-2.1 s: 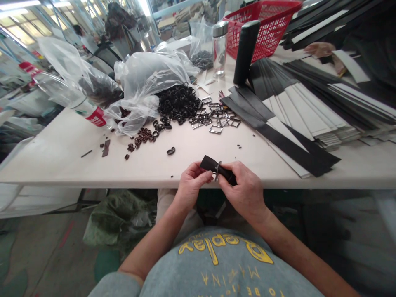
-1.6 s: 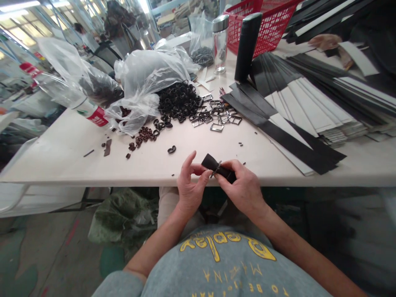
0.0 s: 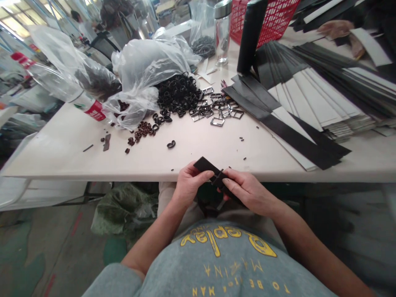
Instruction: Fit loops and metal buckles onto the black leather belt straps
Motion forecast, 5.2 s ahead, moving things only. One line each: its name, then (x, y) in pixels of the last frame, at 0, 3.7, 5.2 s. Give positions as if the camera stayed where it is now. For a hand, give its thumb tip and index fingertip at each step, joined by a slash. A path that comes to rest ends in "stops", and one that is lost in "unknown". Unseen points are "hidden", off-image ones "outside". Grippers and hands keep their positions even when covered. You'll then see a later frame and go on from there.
black leather belt strap: (222, 179) (228, 138) (212, 126)
metal belt buckle: (218, 179) (199, 177) (221, 157)
left hand: (215, 173)/(210, 169) (207, 169)/(212, 171) (213, 170)/(215, 167)
right hand: (222, 181)/(220, 187) (243, 157)/(247, 160) (214, 152)/(213, 152)

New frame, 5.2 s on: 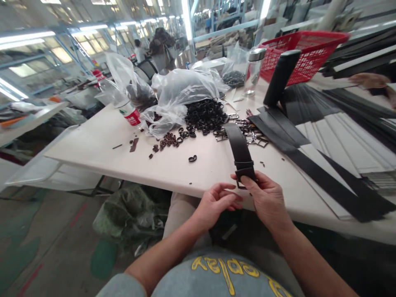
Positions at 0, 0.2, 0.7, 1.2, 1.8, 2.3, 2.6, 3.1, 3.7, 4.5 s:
black leather belt strap: (240, 151) (238, 148) (227, 152) (226, 152) (221, 153) (226, 151) (228, 149) (232, 150) (218, 153) (210, 152)
metal belt buckle: (246, 182) (244, 179) (241, 182) (238, 179) (238, 179) (242, 179) (242, 178) (248, 179) (241, 180) (237, 181)
small black belt loop: (192, 158) (192, 158) (195, 158) (226, 172) (232, 172) (237, 175) (235, 169) (240, 170) (234, 170) hidden
left hand: (237, 194)/(236, 191) (203, 171)/(204, 172) (192, 158)/(196, 157) (225, 170)/(224, 169) (229, 174)/(232, 170) (237, 178)/(241, 175) (235, 179)/(235, 162) (239, 175)/(229, 170) (237, 173)/(232, 164) (237, 171)/(237, 168)
right hand: (240, 176)/(237, 176) (238, 171)/(236, 172) (232, 177)/(231, 177) (231, 176)/(232, 181) (230, 179)/(231, 183) (236, 183)/(233, 179) (239, 173)/(233, 174) (240, 172)/(238, 178) (233, 175)/(230, 175) (233, 178)/(228, 173)

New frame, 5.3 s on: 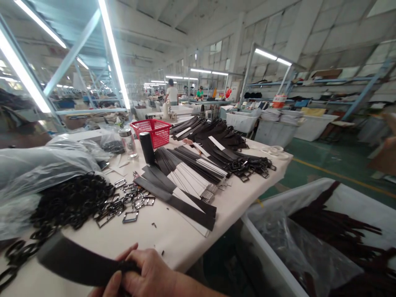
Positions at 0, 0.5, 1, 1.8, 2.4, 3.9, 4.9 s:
black leather belt strap: (87, 266) (194, 152) (194, 168) stops
black leather belt strap: (179, 205) (179, 205) (172, 201) (127, 245) outside (162, 243) (159, 247)
right hand: (119, 287)/(112, 278) (201, 163)/(202, 166) (164, 195)/(167, 187) (156, 248)/(148, 226) outside (160, 245)/(163, 244) (157, 248)/(160, 243)

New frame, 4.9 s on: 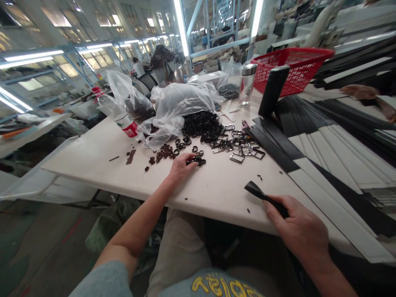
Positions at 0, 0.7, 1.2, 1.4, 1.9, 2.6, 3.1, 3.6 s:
black leather belt strap: (269, 200) (270, 200) (251, 201) (244, 207) (247, 220) (247, 223) (246, 224) (264, 211)
small black belt loop: hidden (193, 149) (218, 185) (221, 190) (229, 206) (241, 216) (245, 218) hidden
left hand: (197, 164)/(197, 156) (192, 150)/(190, 155) (216, 180)/(216, 185) (222, 185)/(219, 182) (226, 191)/(232, 198) (243, 214)/(250, 197) (238, 215)/(240, 206) (245, 190)/(244, 193)
right hand: (268, 200)/(268, 198) (270, 200)/(270, 197) (253, 203)/(250, 202) (245, 208)/(242, 209) (247, 220)/(243, 222) (243, 223)/(242, 216) (244, 234)/(243, 234) (258, 207)/(254, 212)

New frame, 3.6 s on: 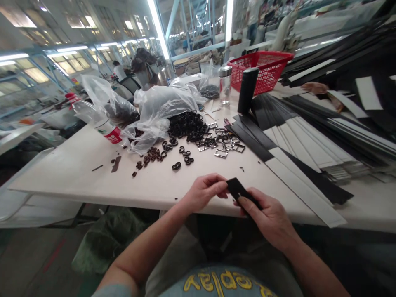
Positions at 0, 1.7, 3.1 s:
black leather belt strap: (245, 196) outside outside
left hand: (227, 179)/(227, 183) (293, 284)/(294, 277) (330, 251)/(318, 251)

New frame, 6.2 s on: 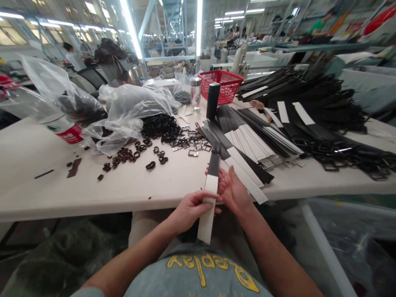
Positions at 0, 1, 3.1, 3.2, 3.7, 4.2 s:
black leather belt strap: (213, 172) (208, 203) (222, 201) (222, 200) (211, 193) (213, 188)
metal belt buckle: (193, 153) (193, 153) (176, 151) (176, 155) (175, 166) (179, 175)
left hand: (215, 205)/(219, 199) (195, 194)/(195, 191) (175, 147)/(175, 148) (173, 152)/(174, 153) (174, 162)/(173, 158) (179, 167)/(179, 170)
right hand: (228, 164)/(214, 166) (210, 211)/(210, 190) (218, 203)/(218, 195) (217, 202)/(218, 195) (207, 194)/(207, 189) (205, 192)/(205, 190)

